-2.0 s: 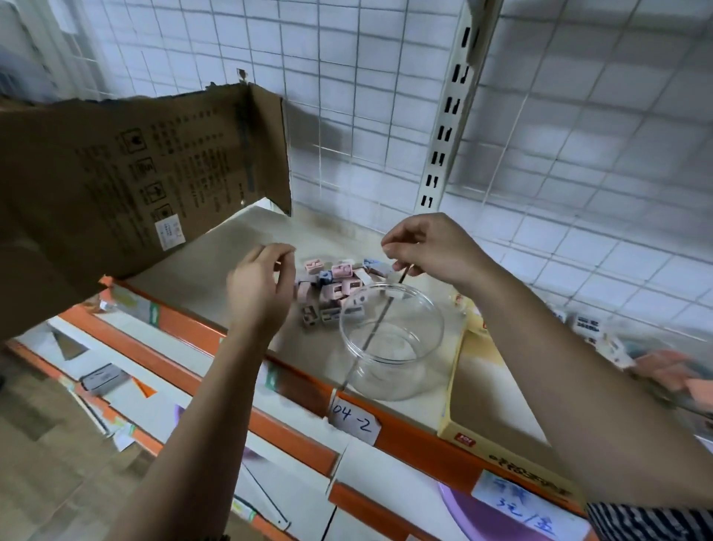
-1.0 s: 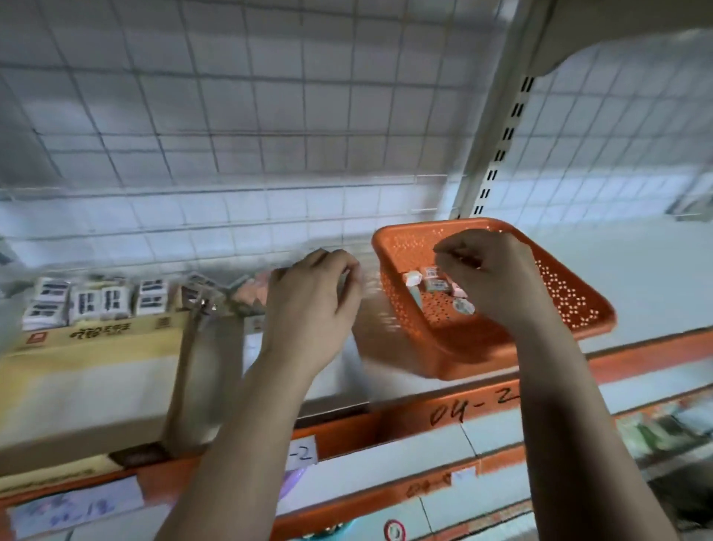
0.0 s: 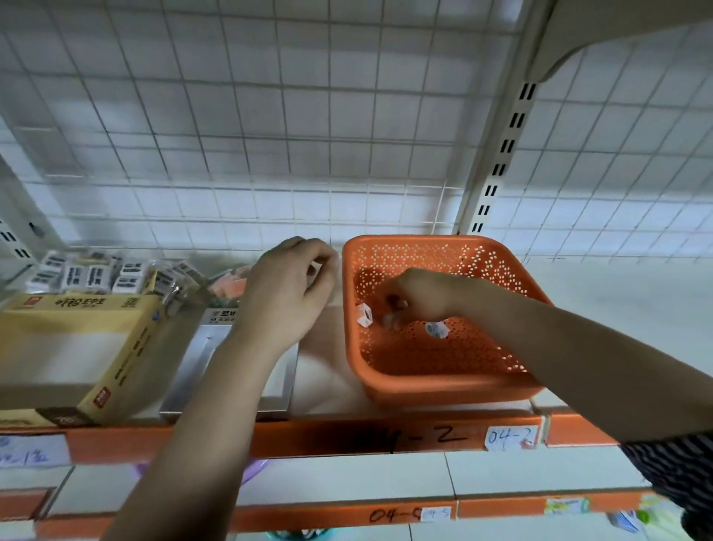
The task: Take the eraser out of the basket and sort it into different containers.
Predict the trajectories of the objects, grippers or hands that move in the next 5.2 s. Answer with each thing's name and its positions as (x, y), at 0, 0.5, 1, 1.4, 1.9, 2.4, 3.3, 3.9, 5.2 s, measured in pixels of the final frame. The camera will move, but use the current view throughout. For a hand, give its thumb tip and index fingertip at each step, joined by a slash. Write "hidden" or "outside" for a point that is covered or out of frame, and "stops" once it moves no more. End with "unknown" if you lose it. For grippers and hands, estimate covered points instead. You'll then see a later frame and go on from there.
blue eraser: (391, 319) (483, 275) (484, 285) (469, 263) (321, 246) (274, 248) (243, 297) hidden hidden
blue eraser: (415, 302) (415, 302) (406, 273) (398, 245) (233, 261) hidden hidden hidden hidden
salmon pink eraser: hidden hidden hidden hidden hidden hidden hidden (423, 293) (497, 280)
left hand: (333, 257)/(336, 263) (415, 285)/(418, 282) (418, 308)/(416, 291) (385, 248)/(386, 245) (224, 265)/(229, 258) (237, 275)/(236, 271) (237, 242)/(240, 249) (354, 259)/(354, 265) (423, 302)/(417, 289)
right hand: (392, 327)/(394, 312) (482, 280)/(488, 270) (480, 286)/(485, 275) (466, 266)/(464, 239) (325, 249)/(318, 230) (277, 255)/(274, 241) (288, 235)/(287, 224) (426, 288)/(426, 279) (497, 266)/(486, 264)

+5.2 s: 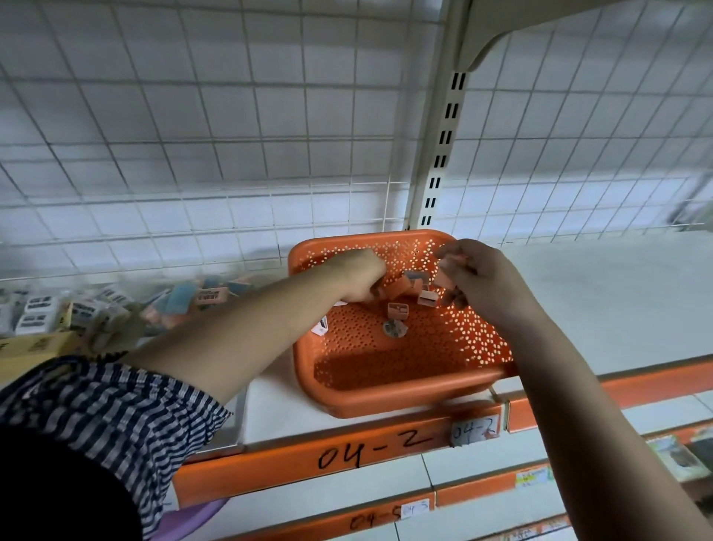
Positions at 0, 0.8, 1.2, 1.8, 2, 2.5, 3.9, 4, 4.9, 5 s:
salmon pink eraser: (446, 274) (320, 276) (216, 279) (164, 316) (135, 299) (127, 325) (136, 326) stops
salmon pink eraser: (379, 290) (237, 246) (125, 283) (127, 323) (113, 340) (113, 340) (113, 340) hidden hidden hidden
salmon pink eraser: hidden hidden hidden (325, 296) (325, 296) (325, 296) (416, 258) (443, 257) (462, 268) (438, 261)
salmon pink eraser: hidden hidden hidden hidden hidden hidden (402, 291) (402, 291) (403, 267) (377, 227)
left hand: (379, 301)/(372, 289) (236, 235)/(243, 236) (124, 268)/(130, 272) (133, 318)/(141, 305) (109, 277)/(113, 278) (61, 280)/(74, 285) (360, 256)/(362, 255) (379, 262)/(385, 257) (397, 265)/(405, 256) (376, 238)/(388, 220)
right hand: (445, 259)/(435, 258) (327, 261)/(334, 267) (235, 279)/(228, 275) (180, 313)/(179, 294) (147, 302)/(145, 288) (133, 301)/(137, 290) (416, 254)/(420, 250) (443, 250)/(447, 251) (457, 249)/(460, 256) (436, 248)/(440, 250)

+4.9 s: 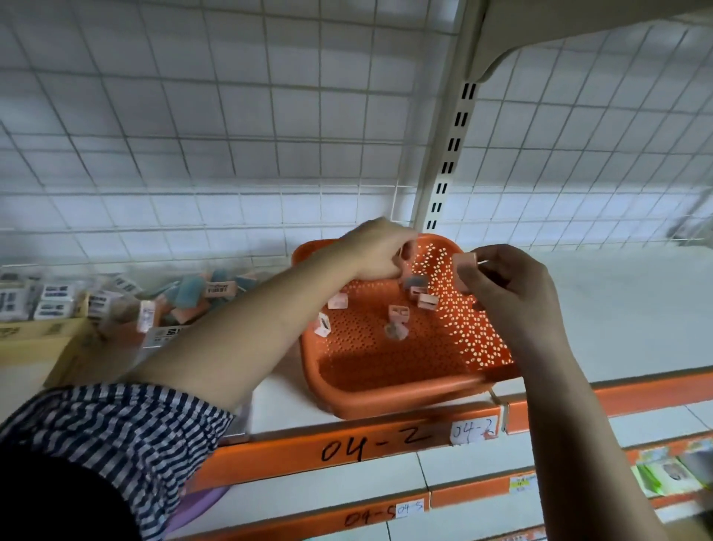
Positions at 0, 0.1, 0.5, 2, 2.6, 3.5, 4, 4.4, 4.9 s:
salmon pink eraser: (465, 271) (443, 263) (264, 248) (218, 304) hidden hidden hidden (222, 314) (222, 314)
salmon pink eraser: (405, 269) (383, 229) (171, 230) (153, 309) stops
small pink sharpener-like eraser: (399, 313) (399, 313) (399, 313) (399, 313) (399, 313) (408, 294) (424, 304) (334, 270) outside
small pale pink sharpener-like eraser: (338, 301) (338, 301) (338, 301) (338, 301) (338, 301) (338, 301) (331, 298) (239, 228) outside
left hand: (400, 266)/(408, 258) (381, 240)/(393, 222) (167, 232)/(175, 220) (82, 260)/(100, 270) (253, 257)/(260, 265) (355, 277)/(361, 274) (343, 297)/(346, 292) (264, 244)/(261, 232) outside
right hand: (460, 253)/(462, 260) (440, 251)/(443, 253) (278, 242)/(256, 220) (230, 296)/(225, 285) (367, 248)/(359, 244) (406, 306)/(398, 290) (426, 304)/(433, 299) (334, 284)/(337, 271) (4, 310)/(4, 301)

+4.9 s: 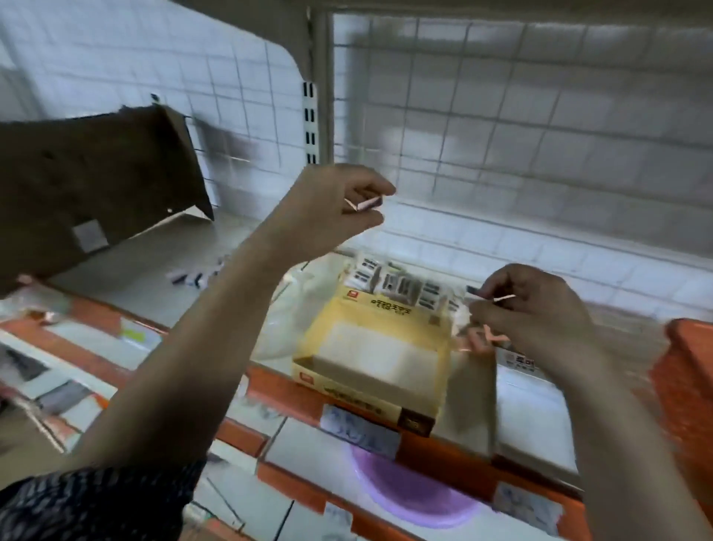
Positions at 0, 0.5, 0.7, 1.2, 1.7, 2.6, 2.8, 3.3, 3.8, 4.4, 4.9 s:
small pink sharpener-like eraser: (476, 293) (316, 250) (286, 238) (230, 254) hidden hidden hidden hidden hidden hidden hidden
small pale pink sharpener-like eraser: (367, 203) (215, 257) (225, 261) hidden hidden hidden hidden hidden hidden hidden hidden
small white sharpener-like eraser: outside outside outside outside outside outside outside outside outside outside (622, 302)
left hand: (379, 220)/(390, 196) (233, 267)/(225, 262) (234, 264)/(229, 259) (178, 257)/(179, 258) (182, 215)/(193, 214) outside outside outside (704, 434)/outside outside (626, 323)/(638, 308)
right hand: (468, 306)/(481, 301) (313, 252)/(328, 254) (287, 242)/(302, 242) (233, 258)/(239, 250) (289, 234)/(291, 236) outside outside outside outside outside (675, 338)/(691, 314)

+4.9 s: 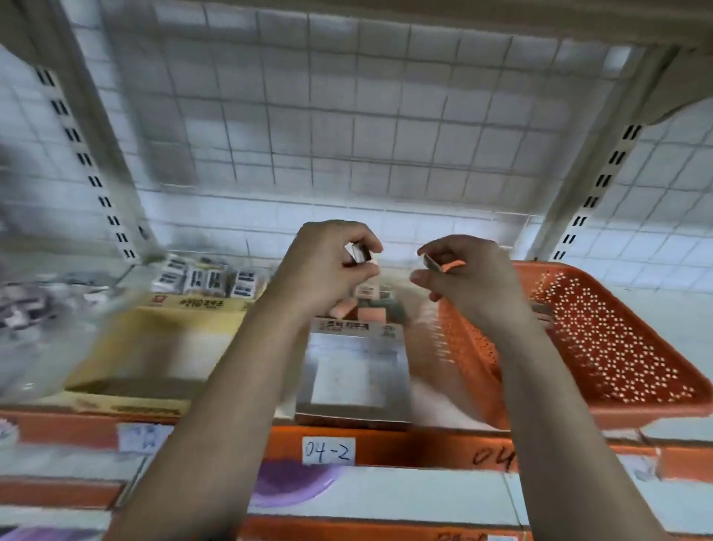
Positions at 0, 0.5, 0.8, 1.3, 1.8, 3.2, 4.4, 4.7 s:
small pinkish-white sharpener-like eraser: (432, 264) (113, 238) (55, 247) (13, 251) outside hidden hidden hidden
small white sharpener-like eraser: (358, 253) outside outside outside outside stops
small pink sharpener-like eraser: (536, 319) (536, 319) (536, 319) (536, 319) (536, 319) (536, 319) (599, 304) (613, 306)
left hand: (374, 271)/(378, 256) (19, 243)/(18, 213) outside outside outside (454, 270)/(449, 266) (543, 277)/(546, 271) (536, 295)/(545, 294)
right hand: (411, 275)/(417, 253) (122, 240)/(121, 228) (65, 251)/(65, 243) (26, 253)/(30, 244) outside (537, 293)/(533, 291) (588, 309)/(595, 301) (610, 305)/(614, 299)

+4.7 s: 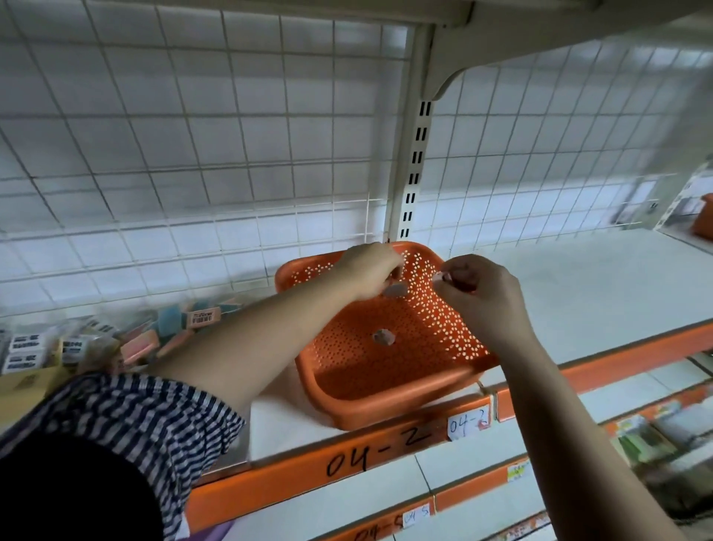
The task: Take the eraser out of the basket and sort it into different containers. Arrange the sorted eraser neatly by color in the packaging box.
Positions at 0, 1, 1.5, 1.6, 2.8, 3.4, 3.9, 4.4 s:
small pink sharpener-like eraser: (441, 277) (436, 278) (342, 286) (326, 289) (126, 310) outside outside hidden
grey-blue eraser: (396, 289) (401, 285) (274, 265) (233, 286) hidden hidden hidden hidden
left hand: (389, 278)/(397, 275) (396, 286)/(401, 276) (269, 265)/(267, 272) (228, 277)/(226, 281) (21, 306)/(28, 314) outside outside outside
right hand: (437, 277)/(439, 270) (433, 281)/(434, 270) (334, 291)/(338, 279) (315, 293)/(318, 281) (116, 321)/(107, 299) outside outside outside

